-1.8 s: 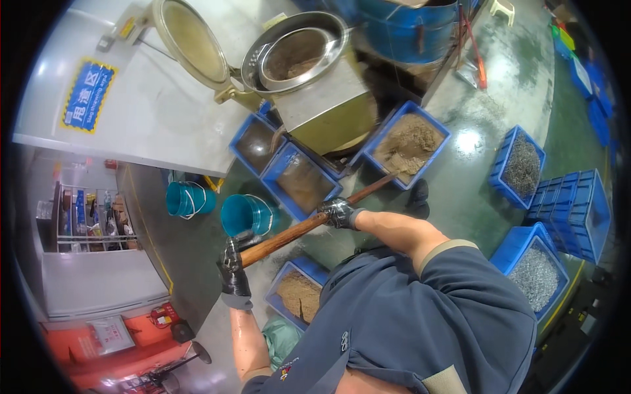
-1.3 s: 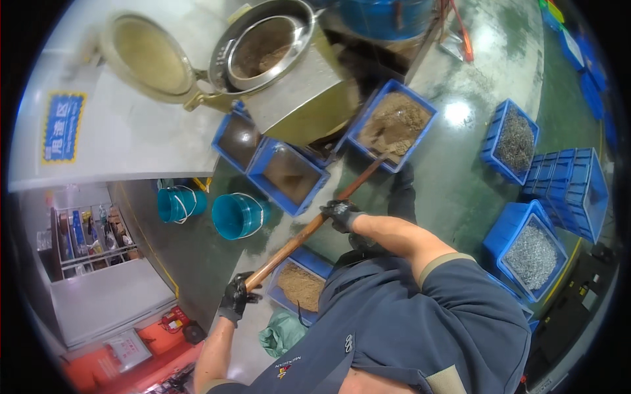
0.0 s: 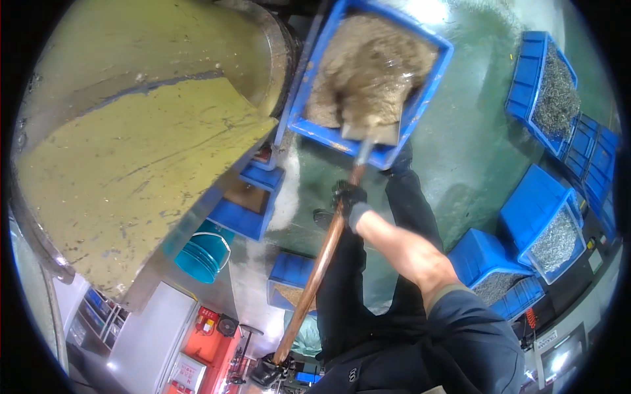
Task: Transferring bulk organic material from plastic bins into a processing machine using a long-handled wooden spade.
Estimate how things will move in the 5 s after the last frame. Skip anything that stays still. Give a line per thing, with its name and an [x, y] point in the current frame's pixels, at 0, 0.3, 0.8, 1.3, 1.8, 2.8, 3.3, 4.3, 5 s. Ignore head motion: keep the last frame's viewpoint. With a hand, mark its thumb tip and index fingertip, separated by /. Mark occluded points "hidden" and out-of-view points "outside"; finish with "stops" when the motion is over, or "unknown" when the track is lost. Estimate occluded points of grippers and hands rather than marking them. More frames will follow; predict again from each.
long wooden-handled spade: [340, 217] [338, 215] [337, 220] [334, 230] [346, 211] [277, 385] outside [159, 357] [164, 366]
left hand: [291, 360]/[290, 357] [290, 357]/[290, 353] [287, 354]/[292, 346] [303, 340]/[299, 337] [315, 323]/[313, 319] outside outside outside [269, 384]/[267, 376]
right hand: [338, 185]/[336, 187] [345, 174]/[341, 177] [331, 202]/[328, 198] [330, 199]/[329, 199] [339, 186]/[337, 184] [294, 332]/[294, 338] [191, 362]/[210, 378] [98, 290]/[104, 300] [139, 386]/[137, 376]

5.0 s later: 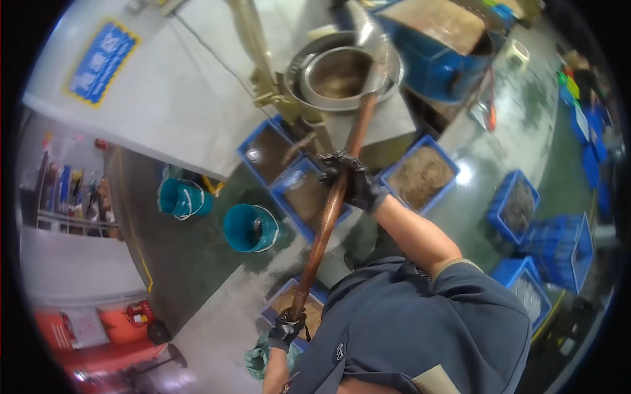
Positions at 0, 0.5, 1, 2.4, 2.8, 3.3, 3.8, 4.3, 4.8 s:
long wooden-handled spade: [343, 177] [338, 254] [366, 180] [541, 198] [505, 231] [472, 250] [457, 238] [447, 244] [451, 248]
left hand: [303, 317]/[300, 312] [281, 288]/[275, 285] [366, 175]/[360, 173] [495, 208]/[501, 207] [483, 220]/[484, 224] [467, 248]/[467, 251] [452, 230]/[457, 233] [425, 216]/[432, 219] [433, 227]/[438, 230]
right hand: [341, 157]/[330, 160] [384, 212]/[380, 214] [412, 183]/[413, 184] [574, 208]/[571, 201] [559, 262]/[556, 251] [520, 304]/[521, 299] [519, 300]/[523, 299] [498, 299]/[499, 296] [503, 306]/[505, 304]

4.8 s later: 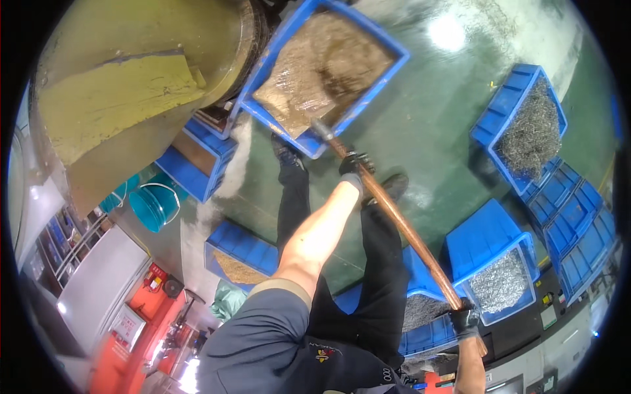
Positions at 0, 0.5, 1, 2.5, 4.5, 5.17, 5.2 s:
long wooden-handled spade: [380, 195] [362, 189] [370, 196] [415, 254] [76, 248] [41, 291] hidden
left hand: [351, 149]/[360, 154] [328, 136]/[341, 136] [345, 150]/[352, 152] [389, 178]/[398, 182] [38, 116]/[45, 116] unknown
right hand: [452, 310]/[457, 306] [442, 293]/[445, 289] [445, 310]/[449, 307] [484, 366]/[487, 361] outside outside outside

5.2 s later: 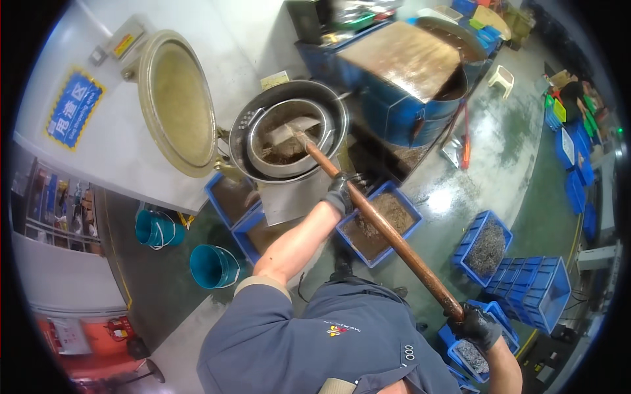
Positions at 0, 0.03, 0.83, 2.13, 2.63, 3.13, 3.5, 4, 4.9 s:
long wooden-handled spade: [373, 214] [374, 211] [383, 193] [457, 272] [450, 264] [449, 240] [435, 222] [405, 259] [301, 302]
left hand: [351, 170]/[356, 173] [353, 168]/[360, 170] [356, 153]/[365, 158] [464, 262]/[466, 266] [421, 249]/[423, 253] [417, 234]/[422, 240] [385, 226]/[379, 222] [442, 248]/[451, 225] [242, 335]/[243, 333]
right hand: [451, 323]/[451, 319] [453, 322]/[452, 317] [514, 298]/[514, 291] [495, 357]/[499, 355] [489, 267]/[488, 268] [465, 237]/[471, 232] [421, 216]/[421, 216] [369, 267]/[361, 262] [288, 309]/[283, 305]

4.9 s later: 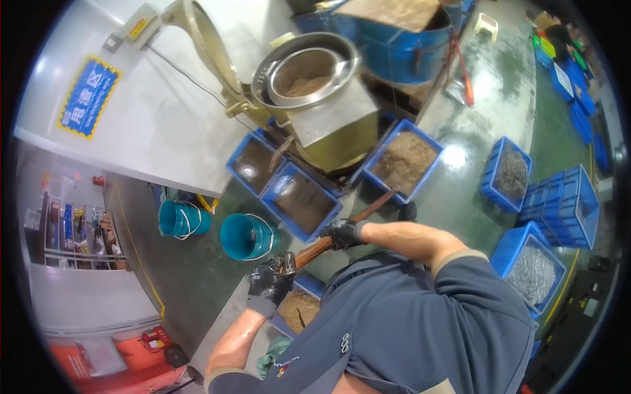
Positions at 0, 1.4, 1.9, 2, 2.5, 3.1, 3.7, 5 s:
long wooden-handled spade: [350, 222] [360, 230] [353, 240] [367, 226] [388, 206] [381, 217] [395, 210] [386, 213]
left hand: [292, 262]/[292, 263] [333, 272]/[329, 273] [325, 294]/[319, 294] [331, 286]/[323, 287] [357, 264]/[345, 269] [341, 272]/[336, 277] [356, 267]/[354, 265] [337, 284]/[333, 282]
right hand: [336, 245]/[329, 241] [365, 245]/[357, 242] [410, 211]/[411, 213] [420, 202]/[419, 205] [397, 194]/[391, 199] [391, 199]/[389, 198] [403, 194]/[402, 193] [391, 189]/[391, 188]

